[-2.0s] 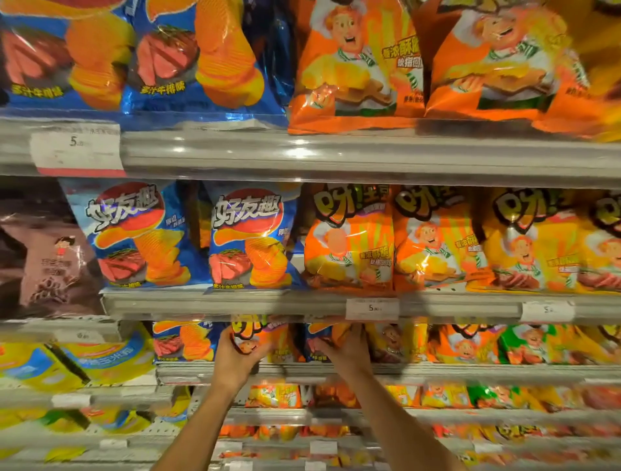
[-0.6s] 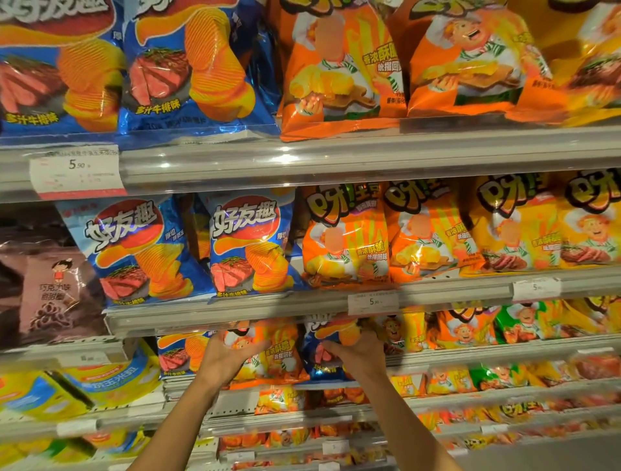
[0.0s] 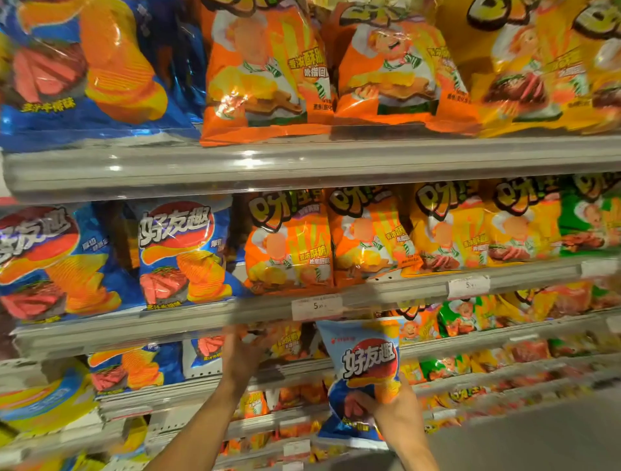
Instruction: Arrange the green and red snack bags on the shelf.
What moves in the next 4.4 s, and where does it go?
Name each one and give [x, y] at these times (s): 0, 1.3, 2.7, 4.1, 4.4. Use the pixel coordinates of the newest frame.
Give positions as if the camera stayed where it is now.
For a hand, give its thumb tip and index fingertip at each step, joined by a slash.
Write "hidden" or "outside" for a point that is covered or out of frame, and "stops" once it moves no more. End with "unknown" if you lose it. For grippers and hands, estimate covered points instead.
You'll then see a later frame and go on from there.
blue steak-flavor chip bag: [361, 381] [222, 360] [203, 358] stops
left hand: [272, 333]/[261, 331] [170, 421]/[160, 377] [273, 404]/[270, 389] [358, 331]/[338, 317] [365, 321]/[341, 314]
right hand: [349, 398]/[374, 372] [204, 353]/[238, 332] [327, 370]/[331, 365] [402, 316]/[417, 303] [407, 311]/[422, 296]

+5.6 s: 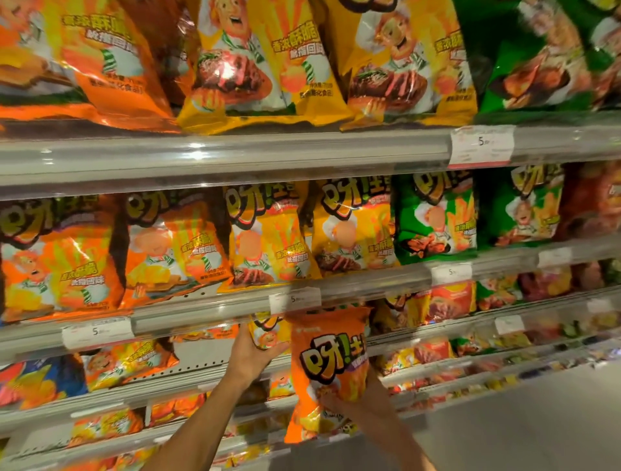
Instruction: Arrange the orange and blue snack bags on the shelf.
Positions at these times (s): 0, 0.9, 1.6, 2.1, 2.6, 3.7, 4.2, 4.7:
orange chef snack bag: [328, 374] [183, 349] [188, 349] [197, 351] stops
green chef snack bag: [341, 323] [341, 323] [341, 323] [341, 323] [341, 323] [349, 321] [380, 315] [410, 310]
yellow chef snack bag: [400, 313] [400, 313] [400, 313] [400, 313] [400, 313] [395, 312] [410, 314] [479, 328]
left hand: [288, 348]/[270, 326] [146, 431]/[141, 376] [162, 411]/[146, 371] [269, 388]/[274, 380] [347, 340]/[324, 333] [351, 323]/[331, 318] unknown
right hand: [318, 404]/[342, 358] [173, 339]/[206, 323] [186, 363]/[230, 330] [333, 358]/[331, 361] [418, 330]/[432, 316] [391, 307]/[404, 285] [409, 308]/[423, 292] [472, 349]/[482, 330]

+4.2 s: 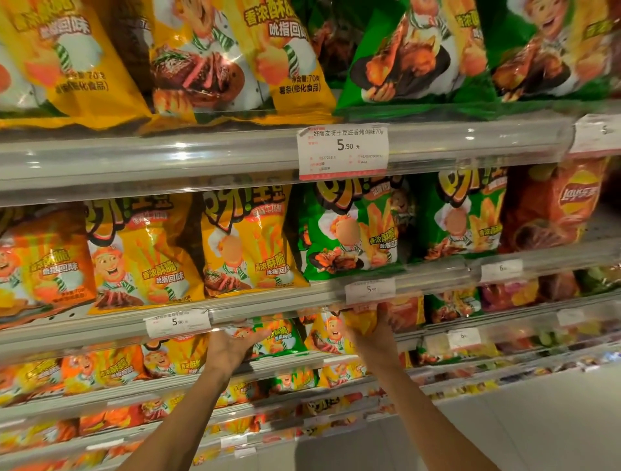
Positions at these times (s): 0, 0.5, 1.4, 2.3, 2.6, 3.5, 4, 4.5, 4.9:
green chef snack bag: [305, 331] [338, 326] stops
yellow chef snack bag: [340, 329] [418, 346] [310, 386] [254, 340] [253, 339] [259, 340] stops
right hand: [337, 323]/[359, 305] [408, 370]/[424, 347] [316, 416]/[316, 382] [241, 336]/[271, 312] [253, 353]/[288, 317] [486, 323]/[487, 310] [449, 305]/[448, 290] [447, 299]/[448, 287] [454, 294]/[455, 285]

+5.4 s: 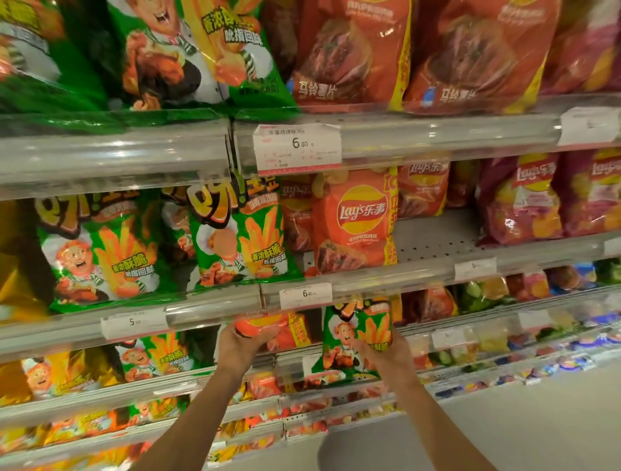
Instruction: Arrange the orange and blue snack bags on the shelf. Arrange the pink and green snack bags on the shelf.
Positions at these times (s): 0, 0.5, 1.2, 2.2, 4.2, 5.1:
red Lay's chip bag: [275, 331] [322, 321] hidden [311, 325] stops
green chef snack bag: [355, 342] [409, 342] [312, 365] [241, 338] [233, 341] [233, 341]
pink Lay's chip bag: [373, 313] [373, 313] [373, 313] [373, 313] [380, 314] [387, 309]
red Lay's chip bag: [430, 304] [430, 304] [430, 304] [430, 304] [430, 305] [465, 306]
left hand: [278, 332]/[265, 337] [326, 321]/[309, 321] [252, 375]/[237, 347] [226, 407]/[208, 363] [389, 306]/[366, 298] [399, 306]/[369, 294]
right hand: [352, 344]/[365, 332] [401, 365]/[412, 353] [311, 393]/[319, 365] [234, 340]/[263, 316] [424, 301]/[426, 299] [460, 302]/[474, 292]

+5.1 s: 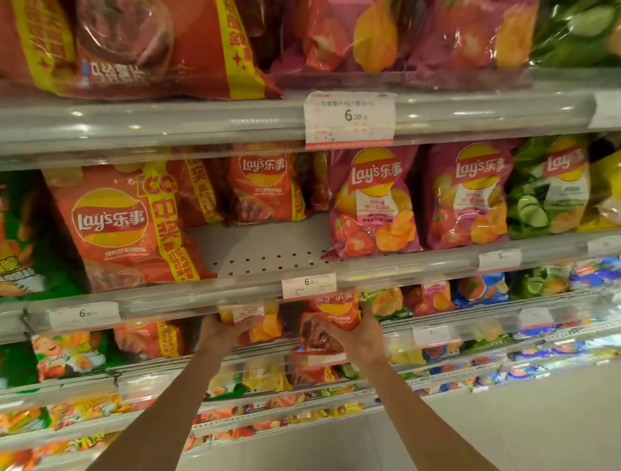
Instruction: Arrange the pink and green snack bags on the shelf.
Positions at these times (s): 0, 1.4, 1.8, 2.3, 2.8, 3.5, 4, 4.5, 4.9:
pink Lay's chip bag: [252, 322] [316, 312] stops
red Lay's chip bag: [330, 322] [243, 336] [217, 328] [222, 328] [229, 328] stops
green cucumber Lay's chip bag: [385, 304] [385, 304] [385, 304] [385, 304] [385, 304] [378, 304] [372, 302] [372, 302] [394, 299]
pink Lay's chip bag: [428, 298] [428, 298] [428, 298] [428, 298] [428, 298] [428, 297] [419, 295] [423, 296] [472, 302]
left hand: [260, 319]/[239, 304] [194, 399]/[182, 356] [189, 399]/[177, 353] [199, 394]/[186, 356] [312, 346]/[308, 333] [389, 304]/[350, 299] [390, 301]/[343, 298] [379, 300]/[350, 297] [397, 295]/[363, 292]
right hand: [318, 319]/[346, 306] [225, 348]/[254, 320] [197, 319]/[239, 296] [209, 345]/[248, 311] [371, 330]/[371, 326] [430, 300]/[443, 282] [413, 294]/[433, 280] [419, 288]/[432, 283] [469, 307]/[481, 295]

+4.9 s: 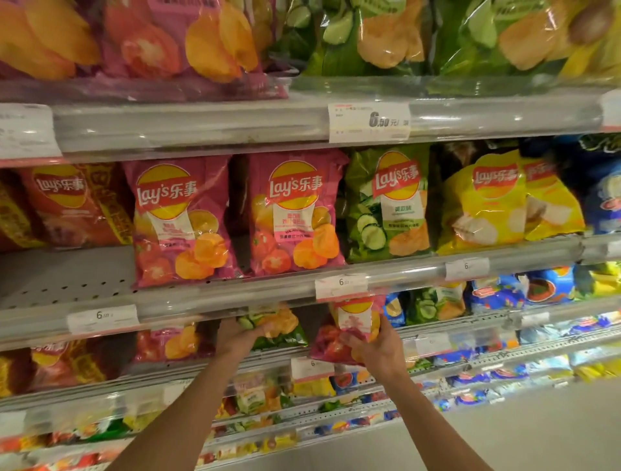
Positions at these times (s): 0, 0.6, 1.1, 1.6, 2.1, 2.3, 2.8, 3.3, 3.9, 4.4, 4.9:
green cucumber Lay's chip bag: [273, 327] [333, 318] stops
pink Lay's chip bag: [349, 330] [394, 338] [340, 344] [248, 333] [246, 335] [246, 336] [253, 334] stops
blue Lay's chip bag: [393, 310] [393, 310] [393, 310] [393, 310] [393, 310] [393, 310] [393, 310] [393, 310] [382, 315] [379, 313] [435, 302]
green cucumber Lay's chip bag: [436, 303] [436, 303] [436, 303] [436, 303] [436, 303] [436, 303] [436, 303] [436, 303] [425, 308] [438, 306] [524, 310]
left hand: [273, 323]/[245, 319] [336, 324]/[306, 311] [279, 358]/[268, 336] [222, 396]/[205, 352] [220, 409]/[204, 354] [222, 397]/[203, 355] [336, 367]/[320, 350] [394, 319]/[377, 306] [391, 307]/[374, 300] [391, 307]/[367, 314] [445, 308]/[427, 293]
right hand: [342, 336]/[361, 322] [393, 363]/[404, 339] [334, 367]/[348, 337] [244, 324]/[266, 307] [243, 338]/[273, 321] [257, 348]/[278, 316] [411, 333]/[410, 329] [456, 313]/[462, 302] [426, 304]/[437, 295] [442, 300]/[450, 288] [520, 332]/[530, 316]

